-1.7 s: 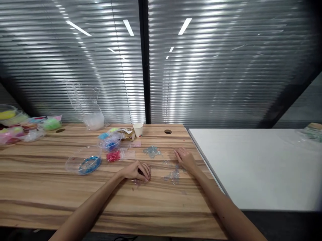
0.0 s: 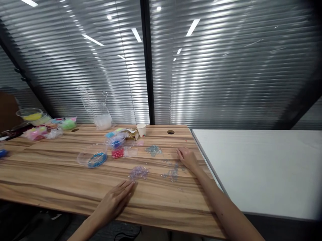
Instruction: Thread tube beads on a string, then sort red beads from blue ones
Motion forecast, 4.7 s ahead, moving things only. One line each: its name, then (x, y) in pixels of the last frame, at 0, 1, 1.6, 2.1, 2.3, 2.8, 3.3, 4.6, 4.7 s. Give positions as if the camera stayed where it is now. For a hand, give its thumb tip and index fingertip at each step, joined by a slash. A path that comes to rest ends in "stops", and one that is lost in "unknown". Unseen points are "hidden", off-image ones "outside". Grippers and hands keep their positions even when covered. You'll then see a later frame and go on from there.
left hand: (129, 198)/(136, 183) (149, 163)/(152, 163) (153, 137)/(152, 137) unknown
right hand: (178, 150)/(177, 153) (186, 144)/(183, 150) (189, 144)/(185, 147) (185, 143)/(183, 149) (183, 144)/(181, 150) (183, 144)/(182, 150) (183, 145)/(182, 151) (183, 149)/(181, 155) (180, 151)/(178, 153)

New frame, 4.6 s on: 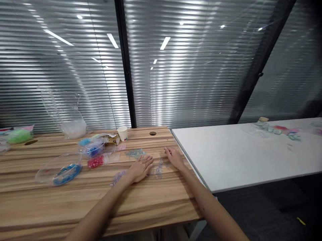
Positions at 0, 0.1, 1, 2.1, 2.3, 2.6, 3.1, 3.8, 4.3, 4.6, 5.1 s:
left hand: (152, 165)/(155, 159) (149, 164)/(151, 159) (153, 164)/(153, 156) (152, 164)/(152, 157) (151, 164)/(151, 157) (152, 165)/(152, 156) (151, 165)/(151, 158) (147, 165)/(147, 157) (137, 158)/(141, 156) (142, 163)/(146, 162) (130, 152)/(131, 148)
right hand: (166, 148)/(164, 154) (163, 150)/(161, 153) (153, 154)/(151, 158) (152, 149)/(151, 152) (151, 149)/(149, 147) (147, 150)/(146, 147) (153, 150)/(151, 146) (156, 151)/(154, 147) (155, 147)/(153, 143) (158, 149)/(155, 146) (157, 151)/(154, 148)

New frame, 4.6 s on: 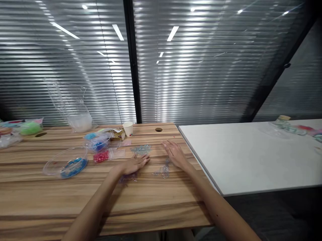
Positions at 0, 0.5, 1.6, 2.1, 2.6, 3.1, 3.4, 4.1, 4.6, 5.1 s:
left hand: (147, 161)/(151, 159) (135, 149)/(137, 144) (139, 154)/(139, 148) (139, 154)/(137, 146) (140, 155)/(136, 147) (139, 156)/(134, 149) (139, 154)/(136, 148) (142, 155)/(136, 148) (142, 154)/(136, 146) (145, 155)/(140, 144)

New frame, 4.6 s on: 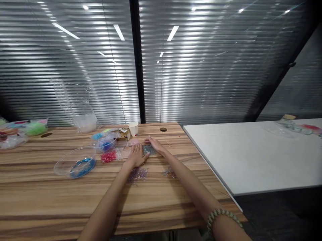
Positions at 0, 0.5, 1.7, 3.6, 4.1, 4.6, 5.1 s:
left hand: (148, 153)/(141, 146) (151, 154)/(145, 144) (153, 156)/(148, 143) (149, 155)/(140, 147) (149, 154)/(141, 146) stops

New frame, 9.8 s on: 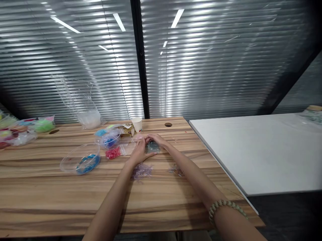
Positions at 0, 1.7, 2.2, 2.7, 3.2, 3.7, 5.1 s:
left hand: (156, 154)/(147, 135) (162, 153)/(148, 134) (163, 149)/(148, 133) (163, 148)/(148, 132) stops

